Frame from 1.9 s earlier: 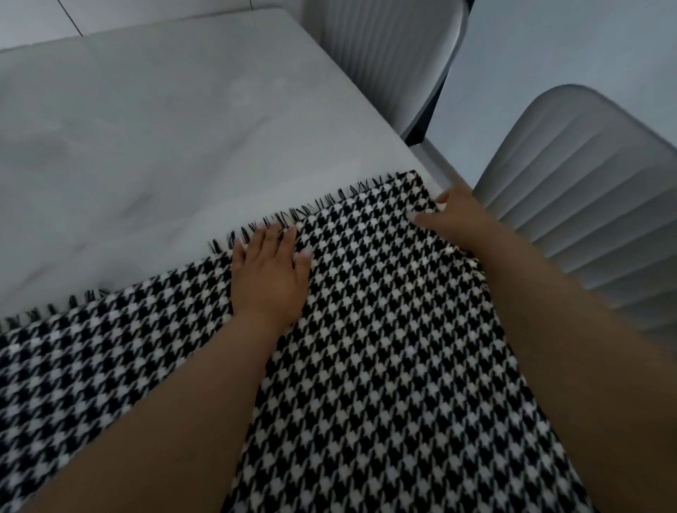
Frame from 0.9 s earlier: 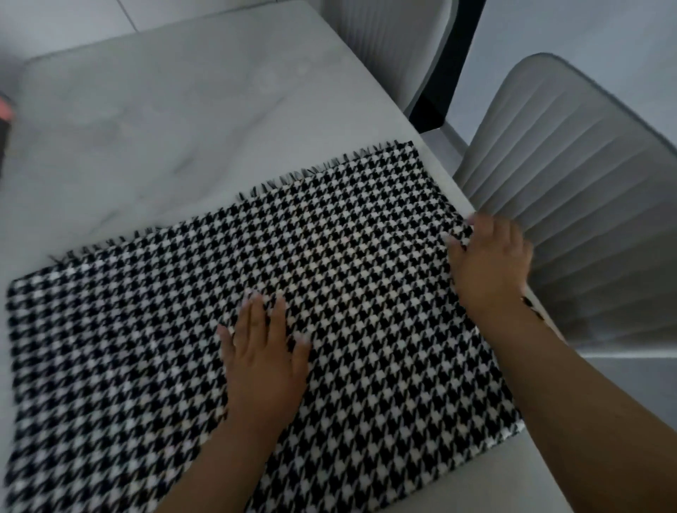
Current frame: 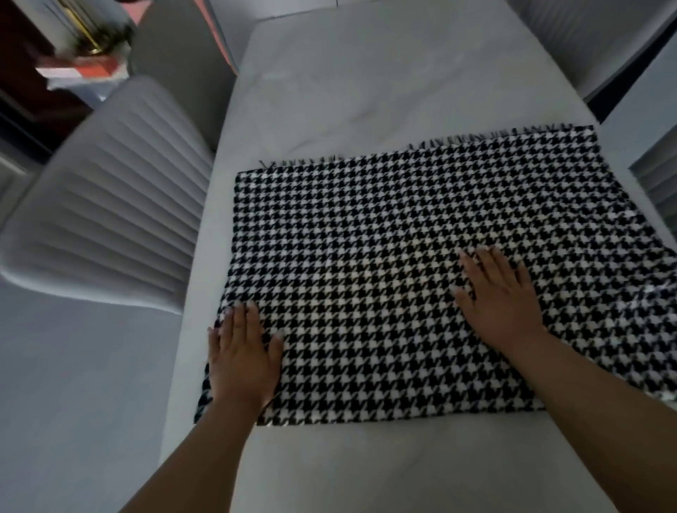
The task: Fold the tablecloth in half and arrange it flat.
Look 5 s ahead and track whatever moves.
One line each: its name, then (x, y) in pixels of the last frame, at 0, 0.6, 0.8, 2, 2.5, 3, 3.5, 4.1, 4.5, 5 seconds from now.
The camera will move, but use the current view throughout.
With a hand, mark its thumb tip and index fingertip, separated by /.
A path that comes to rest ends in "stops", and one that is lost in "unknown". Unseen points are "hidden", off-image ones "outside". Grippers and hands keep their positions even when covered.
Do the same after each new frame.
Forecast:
black-and-white houndstooth tablecloth: (418, 270) (418, 270) (418, 270) (418, 270) (418, 270) (432, 257) (433, 253) (399, 273) (365, 284) (320, 305)
left hand: (275, 331)/(244, 299) (378, 355)/(352, 305) (477, 387)/(461, 330) (611, 295)/(589, 270) (584, 265)/(548, 261) (676, 276)/outside outside/(646, 277) (556, 279)/(569, 246) (370, 298)/(392, 275) (215, 333)/(219, 312)
right hand: (455, 282)/(468, 250) (508, 353)/(525, 307) (565, 349)/(569, 308) (649, 267)/outside (580, 194)/(577, 167) (584, 169)/(595, 167) (594, 163)/(600, 164) (513, 118)/(528, 114) (373, 106)/(398, 95) (229, 167)/(251, 144)

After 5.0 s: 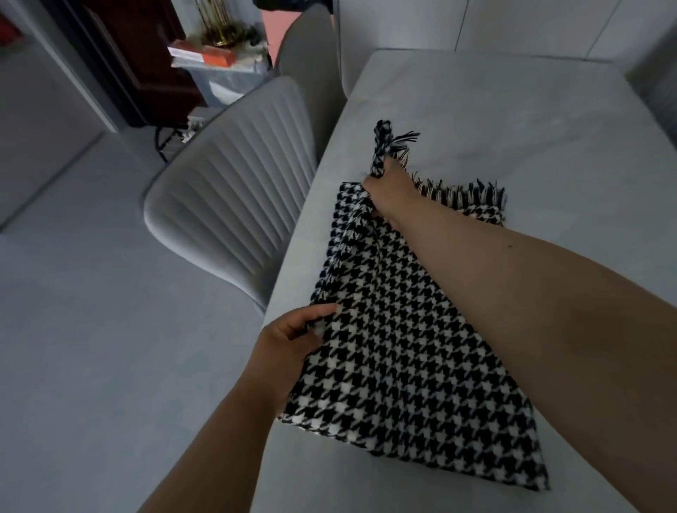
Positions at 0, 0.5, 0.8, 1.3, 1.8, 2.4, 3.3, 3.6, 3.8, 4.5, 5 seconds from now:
black-and-white houndstooth tablecloth: (407, 328) (405, 316) (408, 317) (416, 319) (418, 319) (419, 318) stops
left hand: (324, 328)/(340, 311) (305, 344)/(317, 321) (335, 325)/(346, 301) (346, 321)/(354, 288) (346, 329)/(350, 298) (335, 346)/(332, 314) (336, 344)/(333, 311) (325, 333)/(321, 316) (383, 333)/(380, 297) (419, 305)/(419, 268) (379, 256)/(370, 230)
right hand: (360, 175)/(379, 159) (369, 227)/(383, 206) (356, 219)/(366, 227) (349, 210)/(351, 217) (355, 187)/(358, 191) (447, 244)/(468, 225) (438, 364)/(469, 326) (467, 382)/(499, 352) (445, 353)/(475, 321) (435, 280)/(442, 263) (496, 267)/(501, 245)

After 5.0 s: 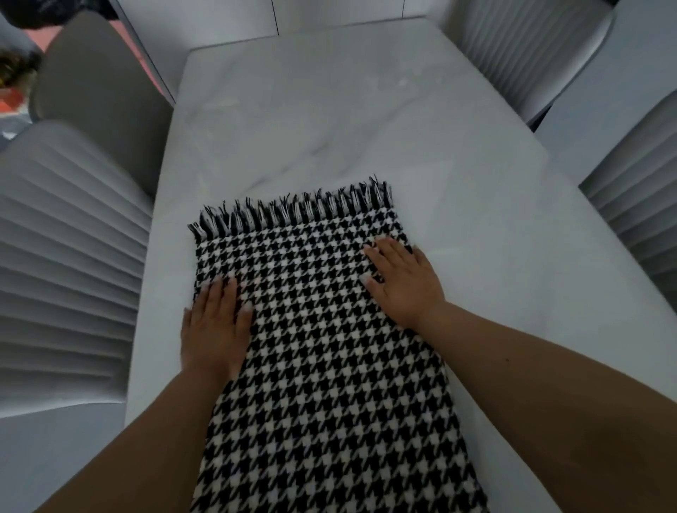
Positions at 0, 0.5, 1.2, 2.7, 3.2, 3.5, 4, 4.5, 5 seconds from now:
black-and-white houndstooth tablecloth: (317, 344) (317, 344) (309, 397) (312, 328) (312, 328) (312, 328) (334, 338) (401, 407) outside
left hand: (245, 304)/(227, 276) (243, 403)/(223, 360) outside (239, 297)/(219, 278) (271, 318)/(248, 288) (232, 325)/(202, 308) (244, 323)/(232, 316) (286, 354)/(279, 335) (528, 459)/(485, 398)
right hand: (364, 275)/(368, 242) (372, 365)/(377, 321) (477, 500)/(484, 504) (355, 269)/(356, 244) (359, 290)/(369, 254) (379, 288)/(395, 252) (411, 294)/(418, 262) (531, 364)/(537, 322) outside

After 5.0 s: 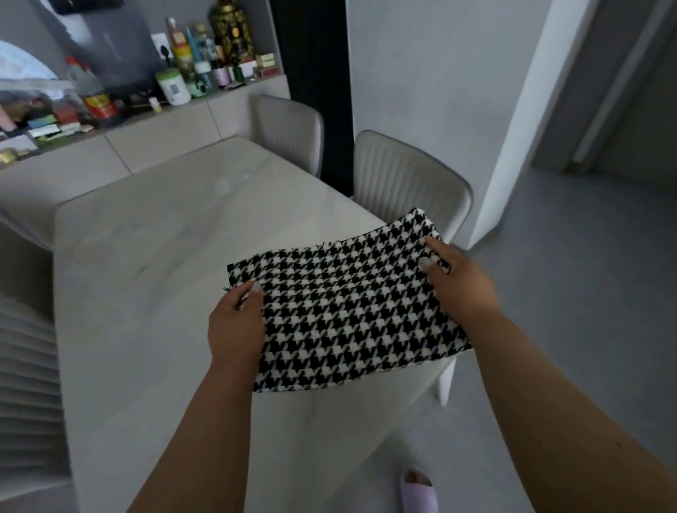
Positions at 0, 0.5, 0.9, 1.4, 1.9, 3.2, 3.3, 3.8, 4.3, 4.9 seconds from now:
black-and-white houndstooth tablecloth: (344, 312) (522, 249) (619, 208) (581, 137) (503, 96) (338, 71) (324, 73) (266, 83) (224, 113) (217, 141)
left hand: (255, 281)/(251, 280) (437, 207)/(424, 207) (539, 172)/(526, 172) (515, 112)/(506, 113) (452, 80)/(444, 86) (300, 64)/(295, 71) (286, 66)/(282, 74) (230, 80)/(228, 81) (175, 104)/(178, 108) (174, 141)/(163, 141)
right hand: (425, 256)/(425, 233) (632, 206)/(630, 185) outside (668, 95)/(668, 83) (548, 61)/(545, 53) (350, 44)/(343, 41) (334, 46)/(328, 43) (267, 59)/(260, 59) (230, 92)/(226, 96) (232, 124)/(230, 131)

